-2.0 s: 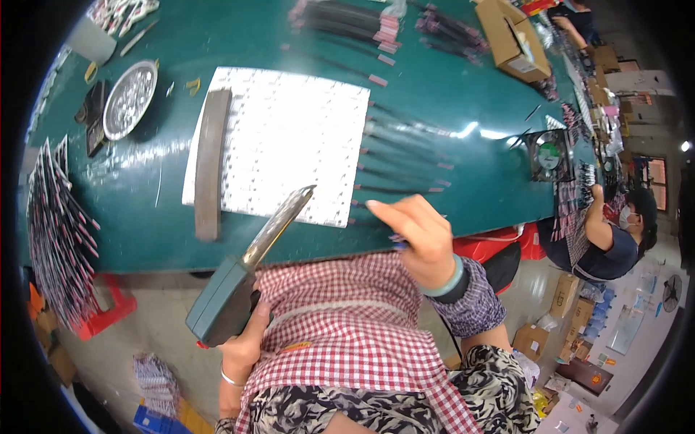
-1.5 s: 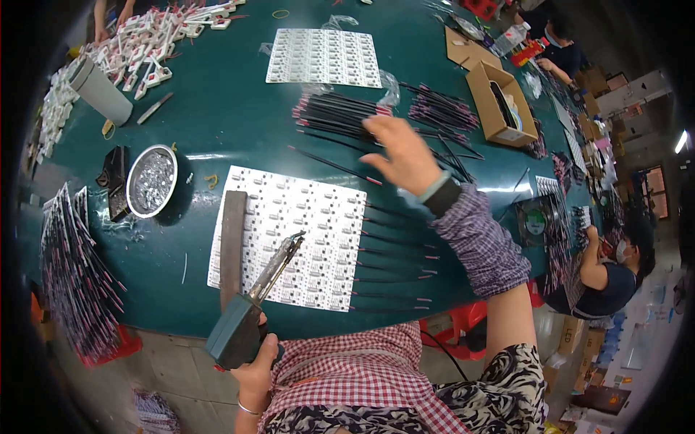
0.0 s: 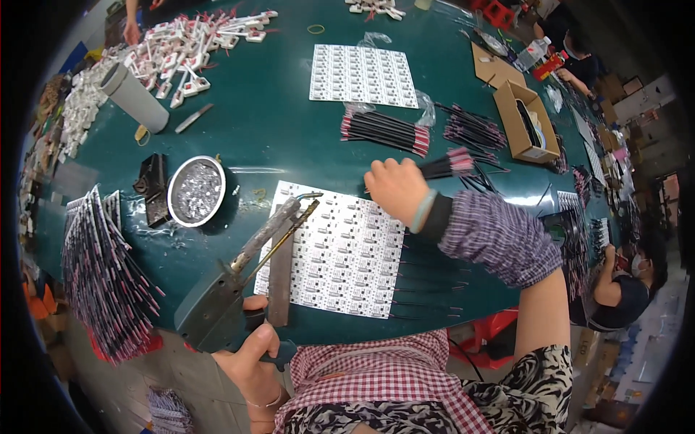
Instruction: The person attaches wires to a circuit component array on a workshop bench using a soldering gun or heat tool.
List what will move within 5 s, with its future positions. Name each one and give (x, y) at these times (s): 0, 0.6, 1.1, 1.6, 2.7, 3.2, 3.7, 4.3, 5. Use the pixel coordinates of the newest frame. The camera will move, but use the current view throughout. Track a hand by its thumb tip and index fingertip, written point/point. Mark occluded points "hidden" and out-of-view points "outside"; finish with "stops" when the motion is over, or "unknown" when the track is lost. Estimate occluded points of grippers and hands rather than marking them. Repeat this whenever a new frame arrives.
dark green soldering gun: (226, 295) (317, 263) (331, 266) (332, 267) (337, 269) (328, 274) (333, 272) (334, 272) (315, 278)
bunch of black wires with red tips: (424, 173) (432, 228) (430, 225) stops
left hand: (264, 328)/(226, 284) (333, 294)/(313, 263) (346, 290)/(336, 281) (343, 291)/(337, 282) (342, 288)/(338, 278) (337, 294)/(332, 280) (340, 293)/(337, 281) (341, 293)/(337, 282) (332, 304)/(322, 284)
right hand: (381, 188)/(379, 185) (406, 227)/(397, 213) (405, 229)/(397, 211) (407, 231)/(397, 211) (406, 231)/(397, 215) (406, 231)/(397, 215) (409, 226)/(397, 214) (407, 224)/(397, 215) (405, 230)/(399, 214)

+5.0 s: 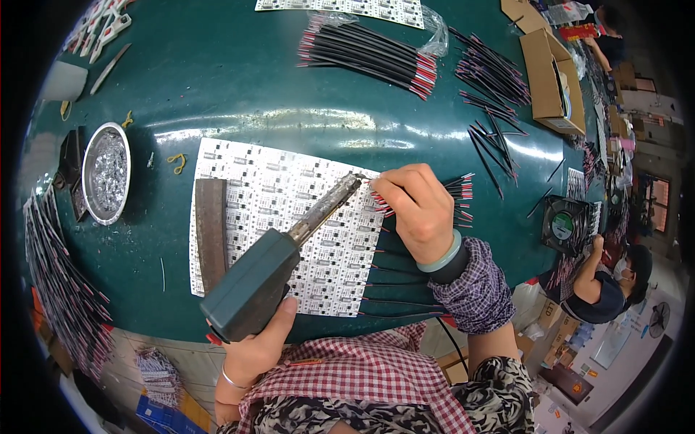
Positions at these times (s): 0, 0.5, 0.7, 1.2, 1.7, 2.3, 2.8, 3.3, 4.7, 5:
dark green soldering gun: (264, 269) (262, 272) (275, 272) (289, 273) (283, 277) (279, 283) (290, 282) (255, 289) (282, 292) (283, 294)
bunch of black wires with red tips: (425, 197) (419, 218) (418, 219) (416, 220) (417, 217) (417, 218) (417, 218) (426, 249) (411, 236) (412, 236)
left hand: (287, 304)/(272, 278) (288, 301)/(272, 280) (292, 301)/(279, 284) (297, 300)/(291, 285) (294, 305)/(289, 290) (292, 308)/(287, 294) (296, 310)/(289, 294) (282, 313)/(269, 296) (293, 317)/(287, 304) (292, 319)/(288, 305)
right hand: (388, 201)/(382, 181) (395, 226)/(368, 190) (394, 226)/(370, 193) (391, 226)/(370, 195) (395, 223)/(373, 198) (396, 224)/(372, 198) (387, 217)/(374, 201) (397, 243)/(383, 209) (381, 238)/(368, 214) (382, 236)/(368, 217)

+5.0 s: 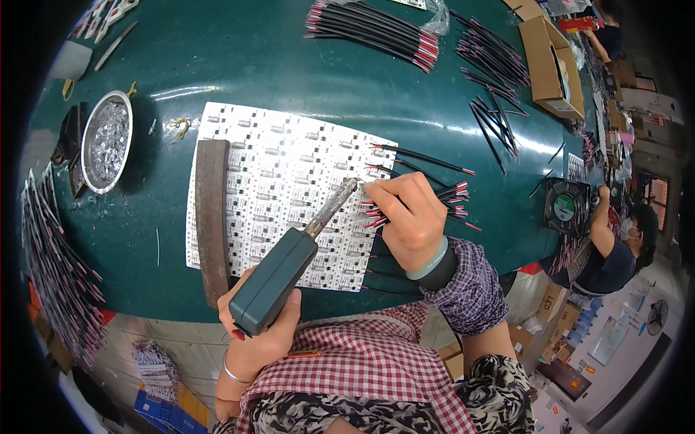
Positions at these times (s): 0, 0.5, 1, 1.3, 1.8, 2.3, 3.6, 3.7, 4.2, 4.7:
dark green soldering gun: (283, 266) (275, 272) (289, 273) (266, 278) (261, 280) (270, 280) (285, 283) (284, 284) (282, 286) (264, 291)
bunch of black wires with red tips: (418, 206) (417, 206) (417, 206) (419, 207) (416, 225) stops
left hand: (293, 293)/(289, 277) (290, 297)/(283, 279) (294, 300)/(290, 285) (289, 304)/(279, 288) (284, 301)/(273, 287) (288, 304)/(279, 290) (290, 311)/(286, 294) (289, 310)/(285, 293) (290, 311)/(285, 295) (285, 315)/(275, 301)
right hand: (387, 208)/(374, 185) (386, 208)/(373, 186) (386, 209)/(373, 190) (394, 209)/(373, 185) (390, 227)/(371, 189) (387, 230)/(370, 199) (387, 229)/(369, 206) stops

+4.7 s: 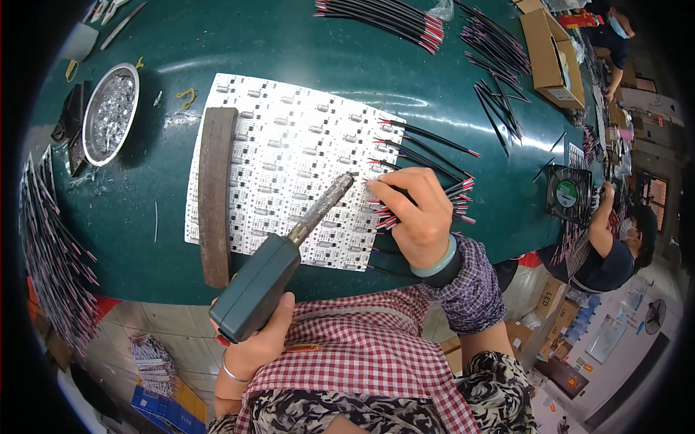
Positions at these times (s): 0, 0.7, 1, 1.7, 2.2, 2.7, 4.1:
dark green soldering gun: (266, 271) (267, 272) (269, 273) (283, 275) (284, 279) (275, 282) (251, 285)
bunch of black wires with red tips: (424, 204) (418, 225) (418, 228) (418, 227) (418, 226) (420, 221) (415, 240)
left hand: (287, 297)/(277, 282) (287, 297)/(274, 275) (288, 297)/(277, 283) (290, 301)/(285, 286) (289, 305)/(283, 291) (285, 307)/(278, 288) (274, 312)/(261, 283)
right hand: (396, 206)/(379, 183) (391, 227)/(369, 192) (392, 224)/(373, 193) (392, 228)/(370, 198) (388, 222)/(372, 199) (397, 224)/(372, 199) (387, 234)/(369, 207)

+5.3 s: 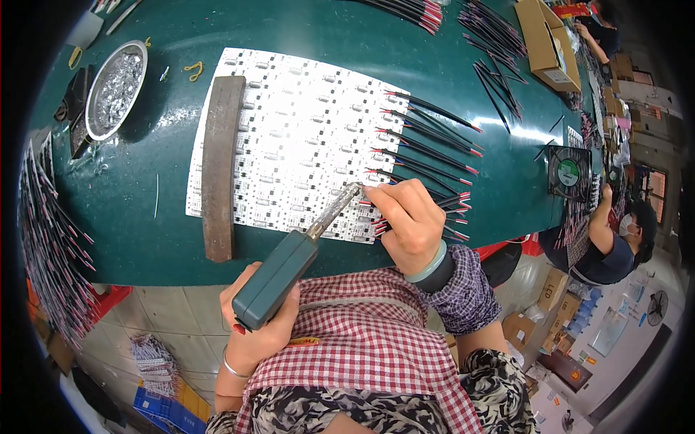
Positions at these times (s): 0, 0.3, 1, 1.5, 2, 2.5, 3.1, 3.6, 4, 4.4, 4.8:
dark green soldering gun: (285, 266) (276, 270) (279, 273) (283, 274) (277, 276) (279, 275) (274, 277) (264, 274) (263, 278) (270, 281) (273, 282)
bunch of black wires with red tips: (421, 216) (421, 215) (422, 214) (422, 212) (421, 213) (420, 212) (421, 212) (424, 217) (422, 228) (419, 233) (419, 233)
left hand: (293, 292)/(287, 276) (288, 297)/(282, 279) (289, 300)/(283, 284) (291, 301)/(285, 285) (288, 303)/(283, 287) (288, 303)/(286, 288) (289, 303)/(284, 286) (286, 297)/(278, 283) (286, 300)/(276, 287) (287, 304)/(279, 293) (287, 306)/(281, 289)
right hand: (391, 216)/(373, 186) (391, 215)/(373, 188) (391, 214)/(374, 191) (394, 210)/(373, 190) (390, 210)/(374, 192) (394, 211)/(373, 192) (388, 207)/(374, 192) (394, 216)/(387, 174) (389, 222)/(373, 182) (386, 229)/(370, 205) (384, 230)/(371, 204)

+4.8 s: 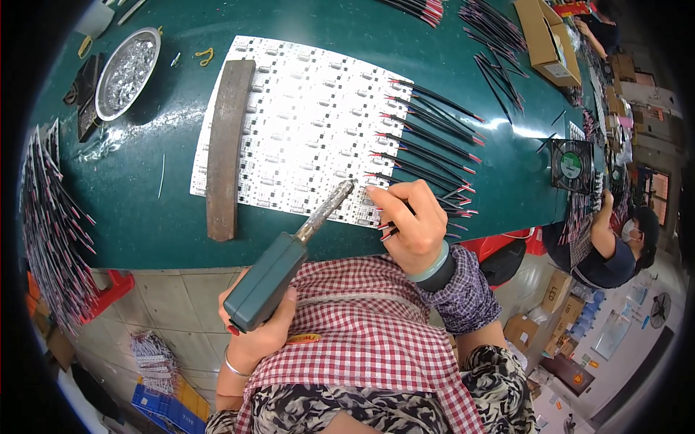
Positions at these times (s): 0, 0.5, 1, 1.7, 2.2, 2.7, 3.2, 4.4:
dark green soldering gun: (275, 267) (274, 267) (283, 268) (278, 271) (275, 276) (283, 273) (276, 276) (254, 276)
bunch of black wires with red tips: (424, 218) (422, 219) (422, 220) (423, 217) (423, 218) (423, 218) (422, 218) (459, 208)
right hand: (389, 216)/(375, 187) (386, 215)/(373, 186) (385, 218)/(373, 189) (387, 212)/(373, 189) (387, 213)/(373, 191) (386, 211)/(372, 192) (389, 212)/(371, 192) (440, 189)/(445, 169)

